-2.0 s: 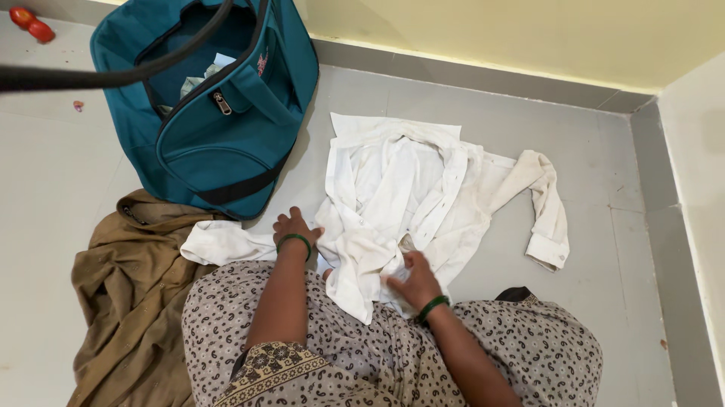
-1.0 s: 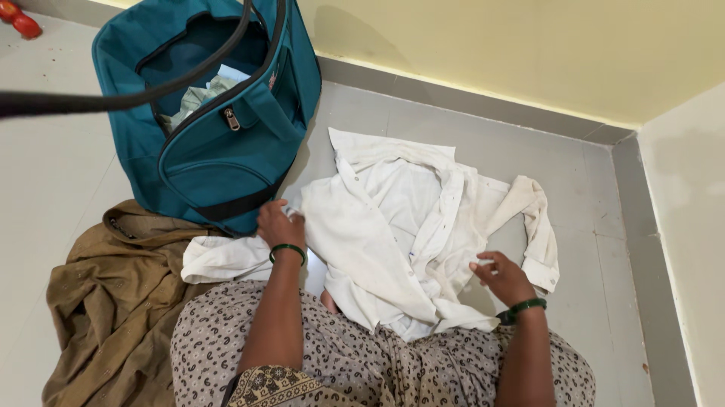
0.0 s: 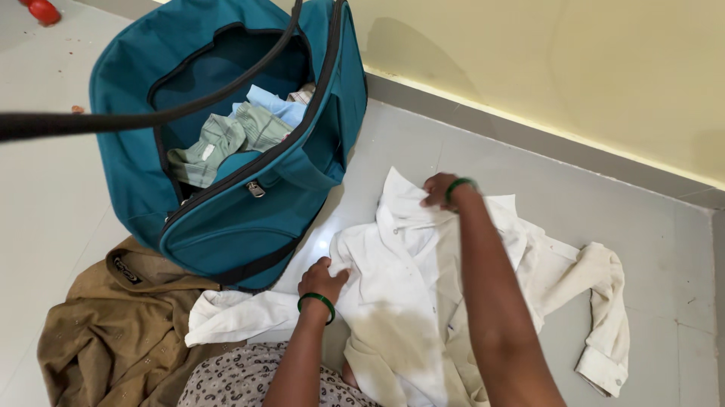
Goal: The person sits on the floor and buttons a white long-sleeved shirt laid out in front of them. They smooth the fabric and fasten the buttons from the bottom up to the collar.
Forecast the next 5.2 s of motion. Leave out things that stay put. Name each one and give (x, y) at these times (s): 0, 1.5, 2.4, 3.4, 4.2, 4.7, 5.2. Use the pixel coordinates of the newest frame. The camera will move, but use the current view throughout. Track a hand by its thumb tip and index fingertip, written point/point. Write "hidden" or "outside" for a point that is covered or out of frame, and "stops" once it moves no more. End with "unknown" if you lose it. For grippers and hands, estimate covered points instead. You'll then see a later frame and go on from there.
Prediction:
white long-sleeved shirt: (425, 277) (452, 304) (449, 314) (456, 346) (441, 319) (458, 335) (453, 361)
left hand: (351, 270)/(330, 262) (380, 384)/(388, 359) (351, 382)/(370, 359) (313, 378)/(312, 365) (293, 379)/(282, 358) (270, 385)/(277, 378) outside
right hand: (421, 205)/(426, 196) outside/(496, 401) outside/(466, 379) outside outside outside/(573, 406) outside

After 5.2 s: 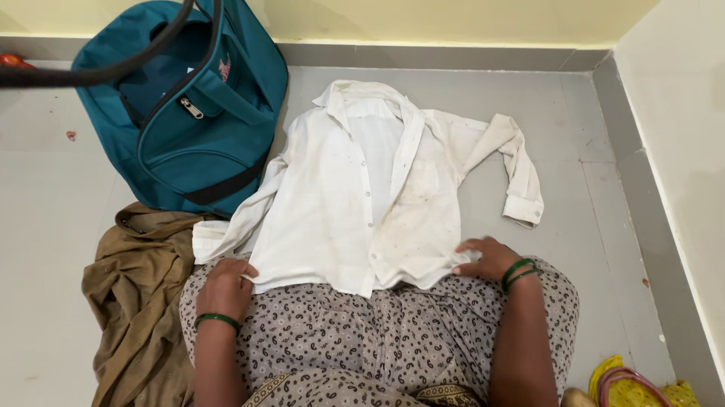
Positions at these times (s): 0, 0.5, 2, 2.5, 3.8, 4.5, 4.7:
white long-sleeved shirt: (369, 192) (368, 193) (372, 203) (370, 207) (366, 197) (358, 188) (361, 190)
left hand: (244, 281)/(253, 274) (249, 273)/(259, 265) (372, 306)/(372, 297) (375, 269)/(382, 252) (398, 295)/(404, 284) (396, 277)/(396, 272) (401, 283)/(391, 279)
right hand: (457, 274)/(462, 250) (419, 289)/(414, 262) (419, 279)/(422, 258) (403, 317)/(386, 327) (385, 104)/(392, 100) (327, 117)/(337, 100) (337, 115)/(340, 110)

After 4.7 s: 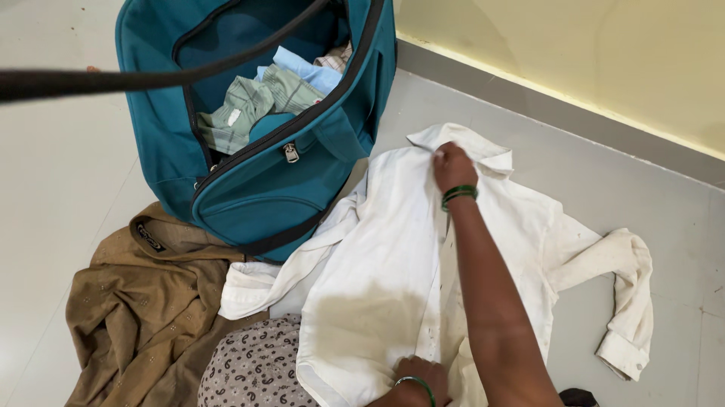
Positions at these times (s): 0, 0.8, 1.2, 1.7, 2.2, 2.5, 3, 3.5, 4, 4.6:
white long-sleeved shirt: (436, 266) (445, 261) (442, 263) (451, 264) (455, 270) (453, 271) (451, 281) (453, 288) (449, 269) (446, 263)
left hand: (449, 403)/(432, 381) (444, 362)/(444, 352) (440, 386)/(436, 319) (441, 390)/(435, 321) (442, 379)/(440, 315) (434, 369)/(432, 310) (408, 369)/(388, 321) (405, 355)/(395, 313) (409, 309)/(400, 263) (389, 291)/(360, 245)
right hand: (438, 157)/(444, 152) (469, 159)/(475, 151) (602, 261)/(600, 253) (531, 214)/(558, 198) (547, 234)/(580, 207) (508, 352)/(524, 306) (501, 366)/(495, 356) (526, 377)/(526, 372) (441, 294)/(443, 289) (441, 293)/(449, 287)

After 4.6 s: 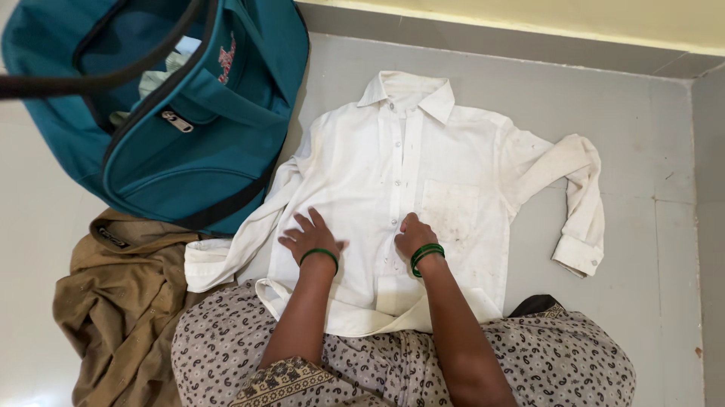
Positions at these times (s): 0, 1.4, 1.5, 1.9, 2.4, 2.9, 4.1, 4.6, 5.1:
left hand: (345, 245)/(308, 208) (386, 267)/(387, 262) (385, 267)/(387, 264) (387, 257)/(388, 256) (390, 240)/(388, 235) (391, 247)/(388, 233) (384, 227)/(381, 225) (382, 226)/(383, 223) (389, 223)/(385, 223)
right hand: (399, 237)/(406, 230) (394, 273)/(401, 265) (391, 274)/(403, 263) (394, 263)/(401, 259) (401, 236)/(401, 234) (399, 244)/(404, 234) (391, 225)/(397, 218) (396, 224)/(392, 218) (389, 222)/(391, 218)

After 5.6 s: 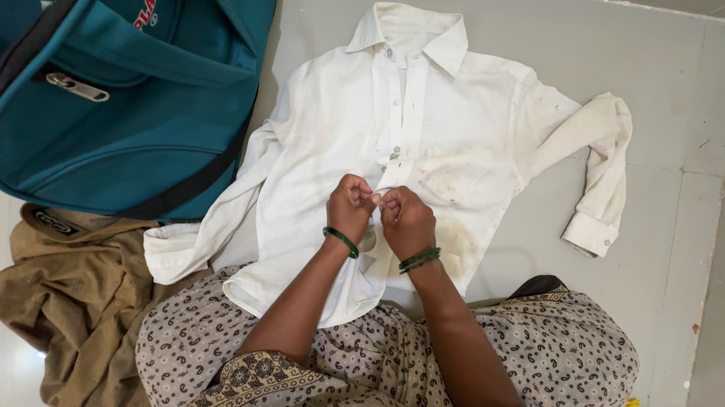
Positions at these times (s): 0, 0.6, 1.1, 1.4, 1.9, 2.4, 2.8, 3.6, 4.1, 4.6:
left hand: (377, 197)/(367, 193) (358, 213)/(335, 172) (341, 211)/(342, 174) (375, 205)/(384, 185) (372, 208)/(392, 189) (381, 203)/(393, 190) (387, 198)/(386, 199) (384, 188)/(385, 188) (378, 190)/(382, 186) (388, 183)/(383, 186)
right hand: (383, 205)/(387, 200) (408, 203)/(423, 192) (379, 297)/(392, 288) (385, 215)/(388, 220) (382, 208)/(401, 183) (399, 193)/(404, 189) (398, 195)/(400, 186) (394, 188)/(397, 180) stops

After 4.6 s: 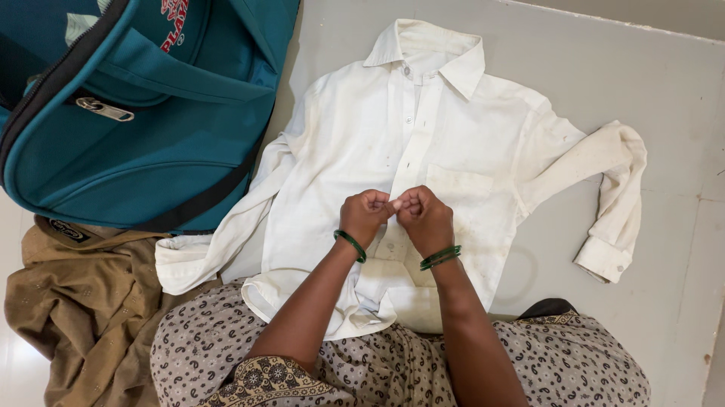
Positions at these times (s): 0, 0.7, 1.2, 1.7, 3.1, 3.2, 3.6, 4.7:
left hand: (397, 202)/(391, 204) (392, 201)/(381, 192) (397, 259)/(379, 249) (381, 294)/(383, 279) (389, 310)/(388, 299) stops
right hand: (398, 205)/(403, 200) (398, 209)/(400, 203) (419, 205)/(423, 195) (380, 252)/(390, 199) (426, 93)/(428, 64) (436, 81)/(440, 73) (437, 66)/(452, 52) (416, 173)/(425, 138)

